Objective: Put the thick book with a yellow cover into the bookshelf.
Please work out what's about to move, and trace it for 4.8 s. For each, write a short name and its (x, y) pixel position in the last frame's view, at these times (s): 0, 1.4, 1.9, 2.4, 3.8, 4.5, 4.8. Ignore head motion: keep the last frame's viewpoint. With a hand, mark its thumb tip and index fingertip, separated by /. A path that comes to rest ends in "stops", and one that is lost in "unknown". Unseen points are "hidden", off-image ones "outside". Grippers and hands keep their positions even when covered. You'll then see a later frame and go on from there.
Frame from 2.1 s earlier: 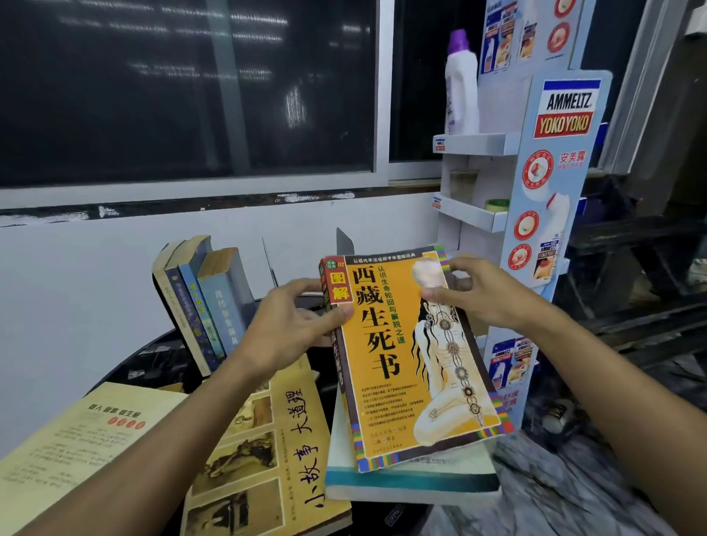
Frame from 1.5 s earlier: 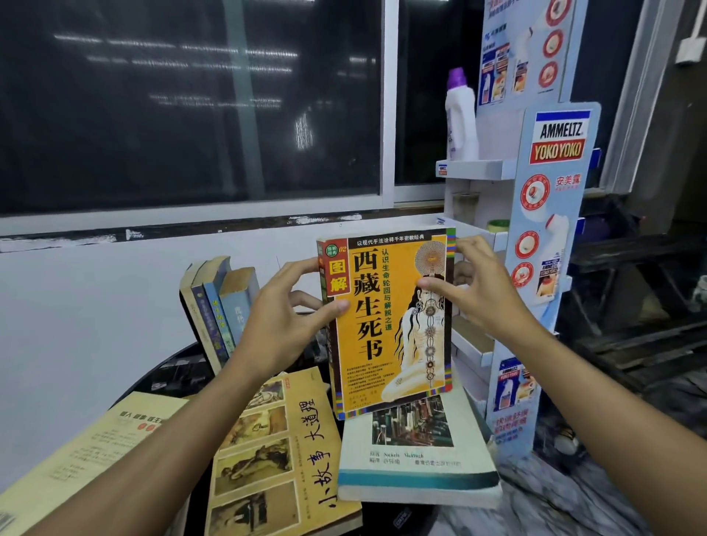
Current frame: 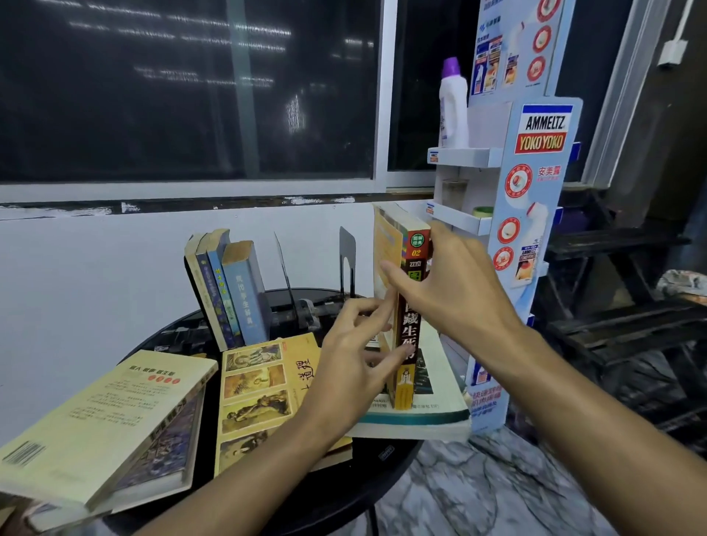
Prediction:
thick orange-yellow book with black spine: (402, 304) (283, 275) (260, 259) (253, 264) (254, 277) stops
left hand: (408, 348)/(397, 286) (240, 281)/(238, 250) (237, 280)/(238, 252) (241, 281)/(237, 248) (242, 286)/(236, 249) stops
right hand: (383, 256)/(414, 233) (285, 229)/(307, 216) (258, 214)/(277, 204) (251, 225)/(268, 217) (259, 278)/(246, 227) (255, 276)/(240, 224) (258, 282)/(253, 219)

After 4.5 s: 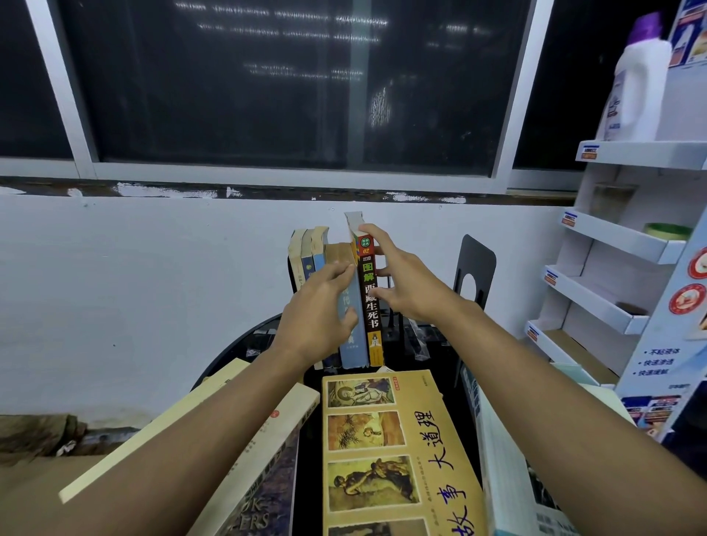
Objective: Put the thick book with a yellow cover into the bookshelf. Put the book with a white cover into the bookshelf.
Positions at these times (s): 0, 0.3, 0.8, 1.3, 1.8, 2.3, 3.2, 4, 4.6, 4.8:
thick orange-yellow book with black spine: (369, 294) (370, 294) (383, 289) stops
white book with teal stripe: (521, 470) (521, 470) (521, 470) (545, 463) (545, 464) (559, 467) (564, 351) (579, 374) (612, 395) (611, 389)
left hand: (355, 303)/(351, 257) (361, 304)/(352, 256) (448, 341)/(436, 295) (517, 411)/(473, 374) (519, 420)/(489, 411) (529, 406)/(518, 390) (518, 334)/(512, 297) (591, 396)/(579, 318) (666, 467)/(645, 354) (646, 444)/(605, 339)
right hand: (370, 291)/(362, 225) (374, 298)/(379, 220) (479, 352)/(468, 312) (627, 444)/(610, 398) (624, 446)/(621, 440) (633, 444)/(608, 415) (660, 334)/(667, 281) (586, 351)/(605, 286) (648, 323)/(682, 324) (649, 311)/(677, 318)

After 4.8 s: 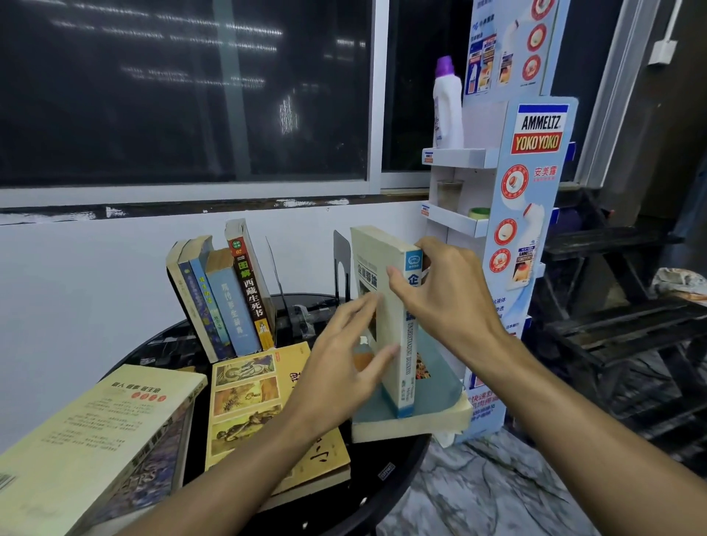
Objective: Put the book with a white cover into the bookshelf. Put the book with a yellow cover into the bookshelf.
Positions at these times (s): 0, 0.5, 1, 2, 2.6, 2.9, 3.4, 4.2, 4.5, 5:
white book with teal stripe: (389, 318) (333, 279) (295, 265) (273, 272) (273, 272) (270, 272) stops
yellow book with four pictures: (271, 418) (271, 418) (271, 418) (271, 418) (271, 418) (271, 418) (271, 418) (276, 419) (276, 420) (271, 384)
left hand: (397, 344)/(377, 286) (272, 277)/(259, 232) (253, 264)/(248, 232) (247, 266)/(244, 225) (249, 268)/(247, 230) (253, 268)/(247, 227) (251, 305)/(238, 259) (245, 429)/(233, 403) (245, 426)/(229, 406) (215, 394)/(219, 345)
right hand: (391, 263)/(410, 266) (346, 228)/(365, 236) (305, 230)/(318, 233) (272, 242)/(288, 238) (269, 245)/(275, 227) (265, 251)/(275, 223) (273, 297)/(288, 275) (290, 407)/(302, 388) (291, 401)/(303, 387) (305, 356)/(307, 332)

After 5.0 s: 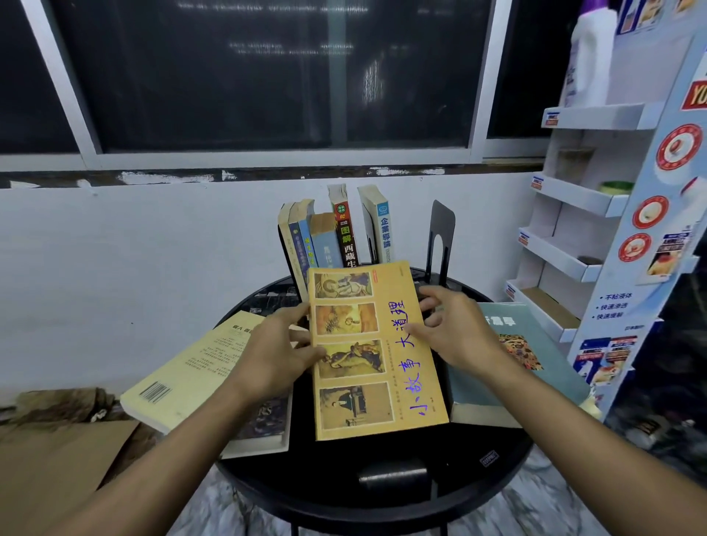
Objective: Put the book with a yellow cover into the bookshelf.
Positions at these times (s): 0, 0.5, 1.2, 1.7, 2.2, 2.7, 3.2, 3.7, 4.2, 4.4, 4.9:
yellow book with four pictures: (370, 348) (369, 305) (364, 300) (377, 323) (401, 333) (411, 313) (398, 281) (384, 267) (366, 242) (360, 234) (358, 243)
left hand: (323, 349)/(327, 303) (318, 303)/(316, 259) (320, 308)/(310, 266) (370, 324)/(358, 271) (419, 347)/(401, 286) (376, 283)/(369, 241) (353, 222)/(354, 196) (337, 223)/(344, 210) (333, 224)/(338, 210) (334, 223)/(339, 210) (335, 222)/(343, 206)
right hand: (408, 326)/(412, 302) (407, 288)/(410, 266) (399, 281)/(425, 247) (353, 249)/(381, 240) (395, 254)/(420, 261) (405, 225)/(428, 228) (394, 195)/(420, 198) (375, 187)/(400, 190) (360, 170)/(378, 173) (352, 172)/(368, 172) (353, 205)/(365, 206)

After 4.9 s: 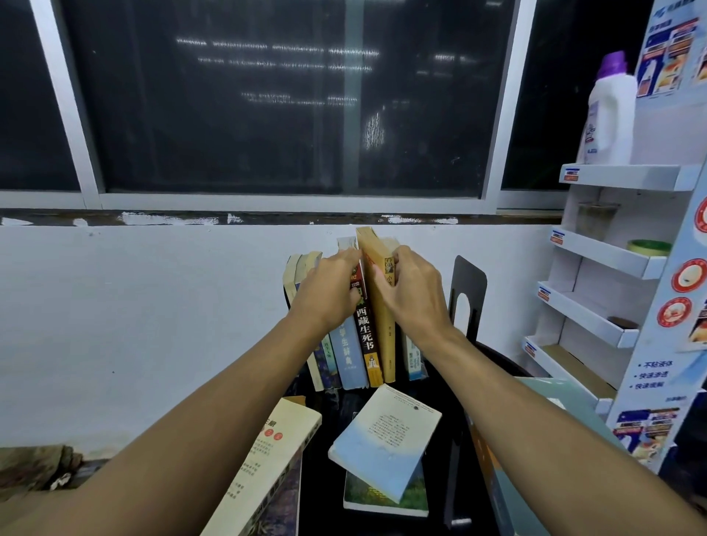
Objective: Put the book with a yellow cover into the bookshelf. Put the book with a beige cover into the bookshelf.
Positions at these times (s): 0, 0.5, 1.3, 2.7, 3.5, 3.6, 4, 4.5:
yellow book with four pictures: (381, 307) (381, 312) (380, 317) (374, 320) stops
beige book with red dots: (263, 466) (263, 466) (263, 466) (222, 471) (248, 480) (248, 479) (245, 480) (238, 476)
left hand: (355, 283)/(364, 265) (357, 284)/(363, 266) (362, 286)/(367, 258) (204, 457)/(195, 417) (185, 510)/(190, 482) (192, 500)/(187, 452) (221, 470)/(206, 434) (225, 466)/(213, 440)
right hand: (377, 265)/(391, 266) (366, 272)/(376, 247) (375, 303)/(362, 247) (283, 479)/(292, 431) (292, 453)/(296, 429) (290, 449)/(300, 431) (282, 438)/(301, 450) (282, 413)/(305, 409)

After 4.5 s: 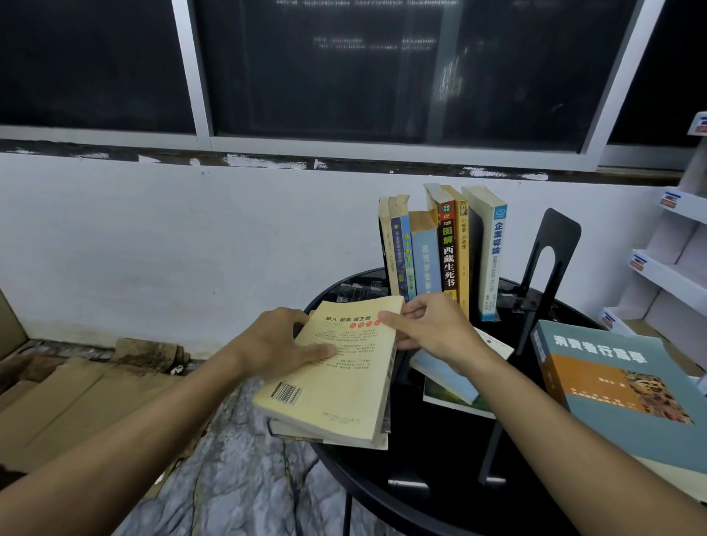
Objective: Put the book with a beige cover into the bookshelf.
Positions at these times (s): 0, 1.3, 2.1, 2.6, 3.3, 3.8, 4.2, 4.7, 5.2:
beige book with red dots: (335, 367) (506, 306) (505, 281) (494, 240) (471, 234) (468, 246) (471, 253) stops
left hand: (337, 348)/(324, 332) (462, 238)/(464, 199) (446, 230)/(453, 216) (440, 229)/(449, 215) (441, 230)/(452, 214) (443, 226)/(453, 203) stops
right hand: (381, 318)/(398, 320) (525, 238)/(559, 221) (524, 216)/(552, 202) (503, 182)/(531, 169) (475, 204)/(493, 193) (470, 229)/(488, 212) (468, 251)/(476, 213) (468, 247)/(467, 207) (466, 242)/(463, 205)

